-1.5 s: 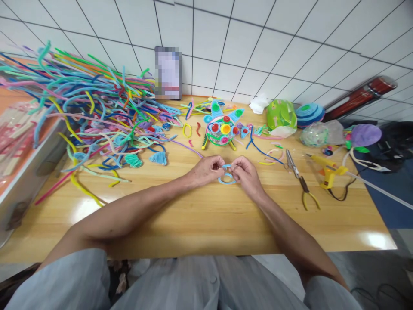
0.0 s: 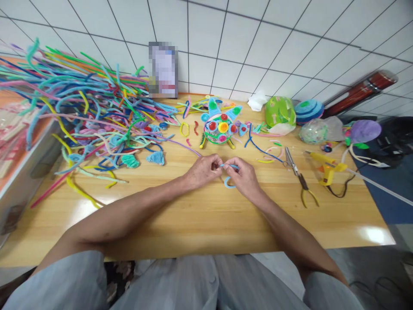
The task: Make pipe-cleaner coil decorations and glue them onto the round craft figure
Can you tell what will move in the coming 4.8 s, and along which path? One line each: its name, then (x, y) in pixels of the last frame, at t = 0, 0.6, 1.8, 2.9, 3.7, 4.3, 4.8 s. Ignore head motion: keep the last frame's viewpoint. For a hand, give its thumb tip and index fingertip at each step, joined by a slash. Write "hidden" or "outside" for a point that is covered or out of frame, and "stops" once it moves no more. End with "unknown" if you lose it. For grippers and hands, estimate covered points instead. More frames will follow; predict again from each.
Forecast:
light blue pipe cleaner: (228, 175) (225, 170) (225, 172) (224, 171) (226, 161) (230, 152) (229, 154)
left hand: (225, 170)/(221, 169) (229, 164)/(222, 165) (222, 167)/(219, 167) (230, 161)/(223, 163) (226, 153)/(223, 157) (229, 148)/(228, 150) (235, 141)/(227, 145)
right hand: (225, 166)/(225, 168) (227, 164)/(230, 168) (224, 165)/(226, 168) (228, 163)/(229, 164) (229, 153)/(230, 157) (235, 145)/(232, 149) (236, 138)/(235, 146)

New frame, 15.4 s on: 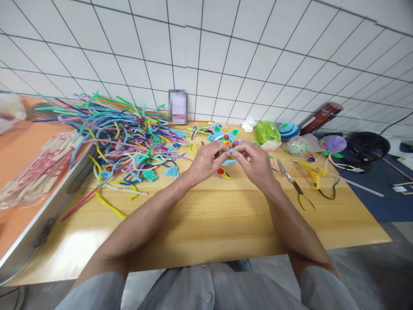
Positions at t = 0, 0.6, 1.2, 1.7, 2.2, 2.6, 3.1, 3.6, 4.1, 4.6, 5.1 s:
light blue pipe cleaner: (229, 158) (233, 157) (250, 150) (244, 148) (244, 148) (240, 146) stops
left hand: (231, 153)/(228, 158) (233, 151)/(232, 156) (255, 142)/(248, 143) (245, 140)/(243, 144) (243, 142)/(242, 145) (243, 141)/(240, 142) (241, 139)/(237, 143) (240, 140)/(238, 143) stops
right hand: (233, 153)/(233, 156) (237, 151)/(236, 154) (256, 140)/(252, 144) (249, 139)/(246, 141) (247, 141)/(244, 144) (243, 142)/(242, 146) (241, 141)/(240, 143) (242, 141)/(240, 144) stops

